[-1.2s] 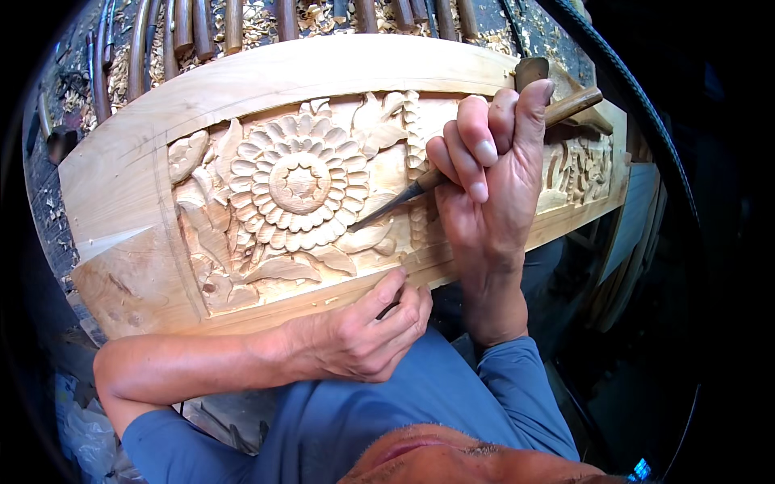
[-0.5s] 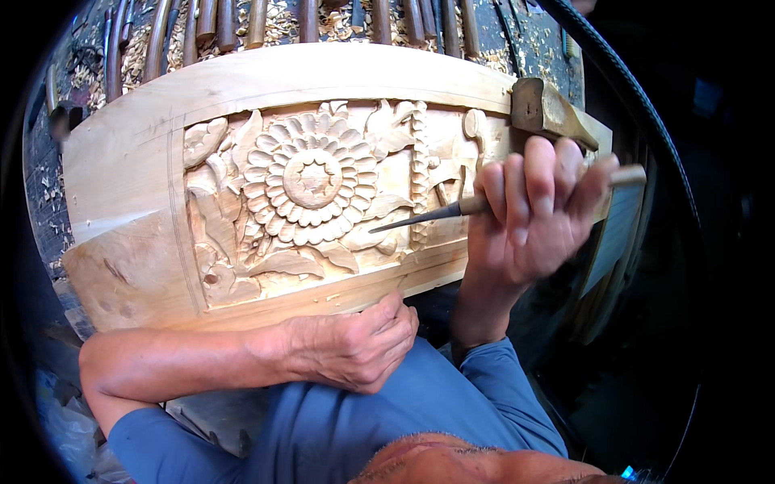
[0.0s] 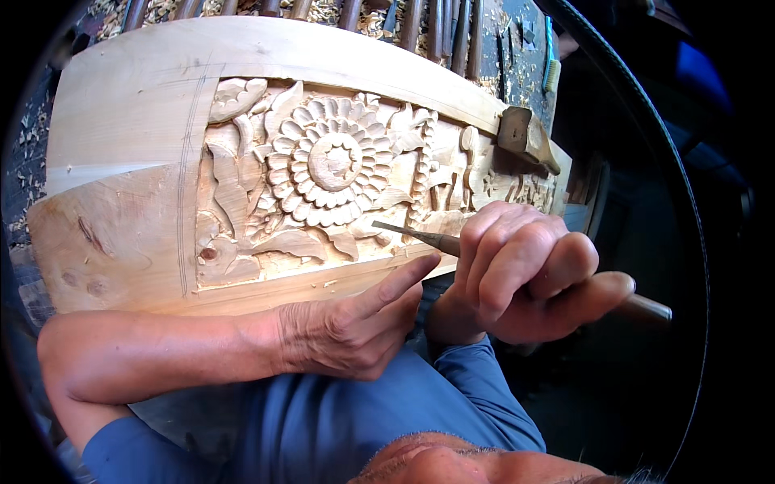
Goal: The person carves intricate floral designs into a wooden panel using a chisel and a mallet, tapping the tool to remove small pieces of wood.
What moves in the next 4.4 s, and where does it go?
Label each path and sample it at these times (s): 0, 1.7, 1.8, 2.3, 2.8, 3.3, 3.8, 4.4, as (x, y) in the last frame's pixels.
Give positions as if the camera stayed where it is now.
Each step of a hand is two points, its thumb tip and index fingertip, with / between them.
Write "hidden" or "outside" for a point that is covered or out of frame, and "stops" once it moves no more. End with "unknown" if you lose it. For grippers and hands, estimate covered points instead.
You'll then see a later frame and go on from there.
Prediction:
wood-handled carving chisel: (484, 257) (479, 188) (478, 187) (476, 188) (470, 185) (466, 178) (493, 214) (476, 273)
left hand: (379, 346)/(397, 309) (358, 346)/(363, 312) (358, 347)/(363, 313) (355, 350)/(365, 315) (355, 347)/(363, 313) (357, 343)/(364, 311) (360, 355)/(373, 329) (382, 335)/(395, 316)
right hand: (633, 290)/(542, 293) (581, 162)/(542, 181) (580, 161)/(540, 179) (570, 159)/(527, 183) (560, 148)/(519, 176) (541, 131)/(511, 163) (575, 187)/(540, 212) (536, 274)/(488, 260)

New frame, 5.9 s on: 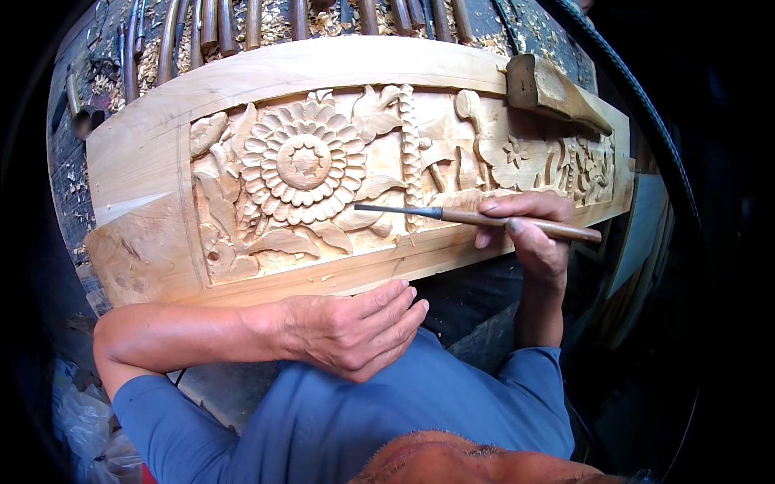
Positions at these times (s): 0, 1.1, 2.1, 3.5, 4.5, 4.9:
wood-handled carving chisel: (480, 219) (479, 213) (529, 142) (107, 50) (472, 165) (489, 172)
left hand: (381, 339)/(400, 313) (376, 338)/(395, 308) (377, 333)/(388, 312) (368, 304)/(389, 292) unknown
right hand: (511, 227)/(485, 206) (526, 210)/(494, 202) (572, 165)/(538, 122) unknown

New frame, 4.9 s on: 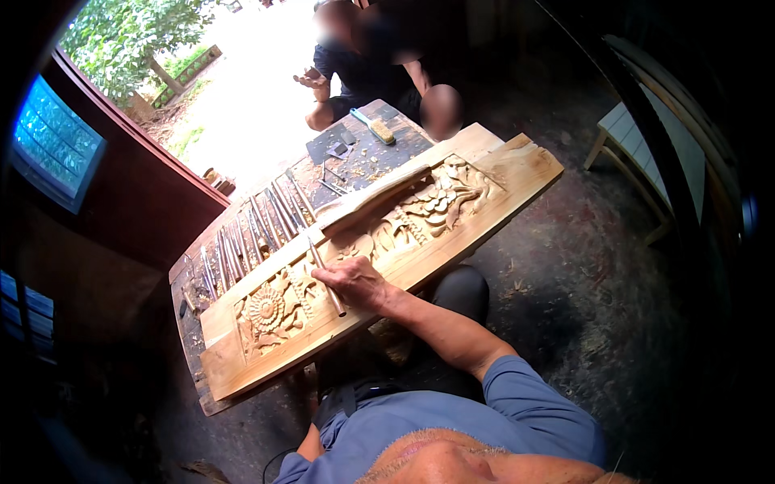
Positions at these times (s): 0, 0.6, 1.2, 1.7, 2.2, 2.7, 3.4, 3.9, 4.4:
wood-handled carving chisel: (326, 275) (328, 278) (327, 278) (339, 281) (325, 259) (260, 328) (245, 331) stops
right hand: (326, 276)/(314, 268) (327, 280)/(315, 272) (328, 281)/(316, 272) (331, 274)/(322, 257) (325, 252)/(321, 240) (251, 337)/(259, 320) (220, 339)/(232, 329) (224, 334)/(229, 322) (221, 331)/(228, 324)

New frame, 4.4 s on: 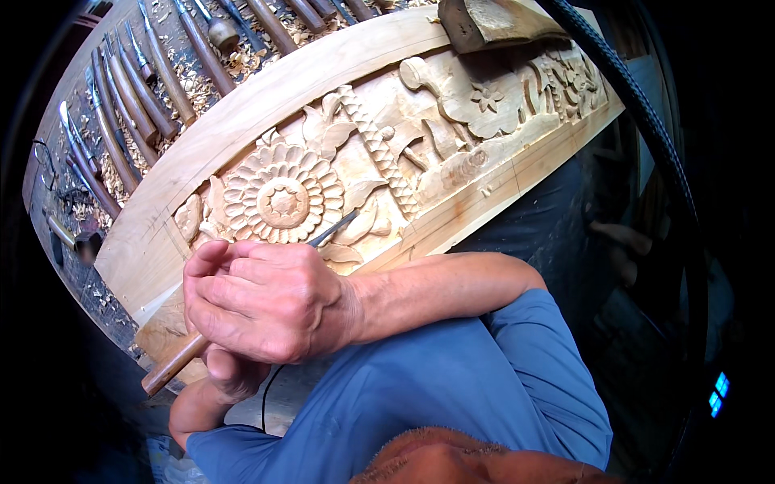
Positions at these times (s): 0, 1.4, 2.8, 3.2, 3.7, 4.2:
wood-handled carving chisel: (254, 295) (262, 290) (280, 300) (286, 299) (284, 311) (286, 306)
left hand: (199, 436)/(170, 307) (201, 425)/(195, 344) (213, 415)/(230, 393) (220, 413)/(239, 400) (233, 415)/(253, 409) (239, 411)/(257, 405)
right hand: (204, 338)/(205, 304) (233, 324)/(228, 305) (261, 341)/(247, 320) (269, 339)/(255, 323) (258, 354)/(246, 333) (262, 345)/(248, 325)

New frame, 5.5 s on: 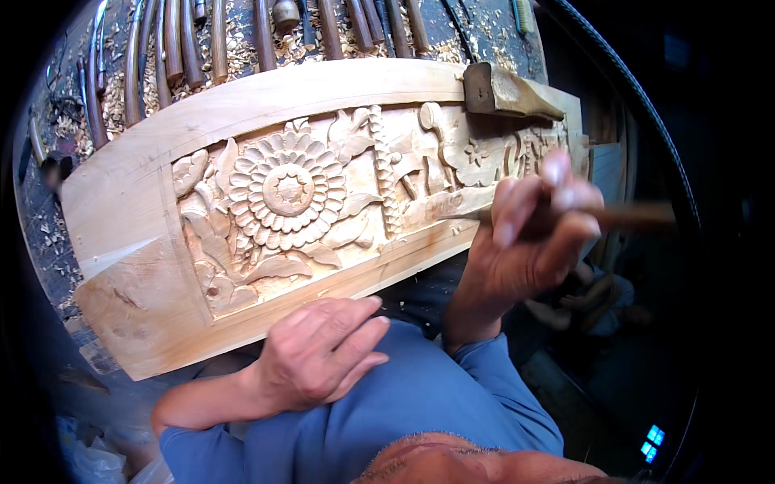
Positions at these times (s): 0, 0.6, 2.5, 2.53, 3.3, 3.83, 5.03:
wood-handled carving chisel: (545, 217) (469, 254) (445, 261) (445, 262) (440, 273) (438, 286) (464, 267)
left hand: (383, 349)/(380, 316) (410, 305)/(410, 261) (401, 298)/(398, 275) (401, 298)/(398, 275) (393, 304)/(389, 290) (393, 305)/(392, 287) (389, 283)/(394, 271)
right hand: (592, 236)/(548, 196) (611, 324)/(502, 293) (566, 350)/(467, 308) (568, 352)/(469, 310) (542, 331)/(451, 300) (527, 380)/(453, 324) (467, 278)/(458, 246)

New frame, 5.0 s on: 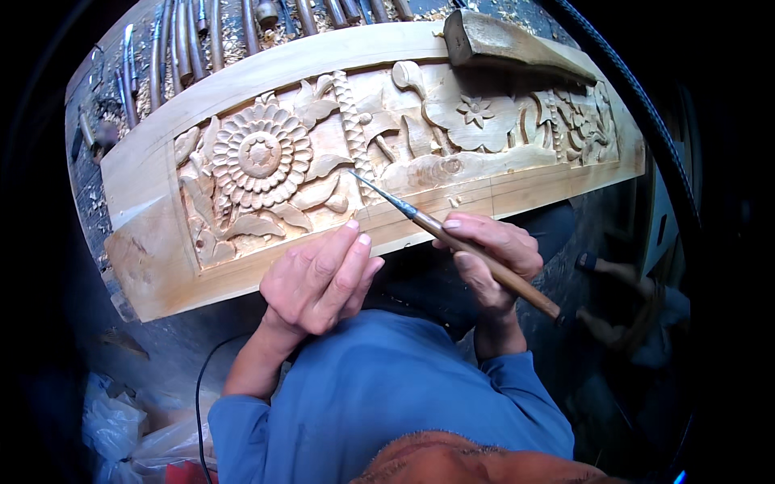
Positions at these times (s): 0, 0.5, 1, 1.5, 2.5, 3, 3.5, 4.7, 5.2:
wood-handled carving chisel: (455, 244) (445, 233) (443, 230) (500, 194) (432, 202) (424, 208) (426, 215) (465, 174) (465, 158)
left hand: (369, 257)/(364, 239) (394, 238)/(391, 206) (393, 239)/(390, 206) (361, 293)/(367, 272) (359, 248)/(348, 221) (360, 245)/(347, 218) (362, 249)/(346, 224) (367, 279)/(348, 264) (371, 290)/(347, 271)
right hand: (457, 257)/(451, 219) (436, 240)/(432, 221) (435, 240)/(427, 217) (572, 204)/(516, 184) (445, 213)/(432, 185) (424, 216)/(413, 190) (401, 228)/(399, 190) (494, 181)/(471, 155) (502, 173)/(478, 146)

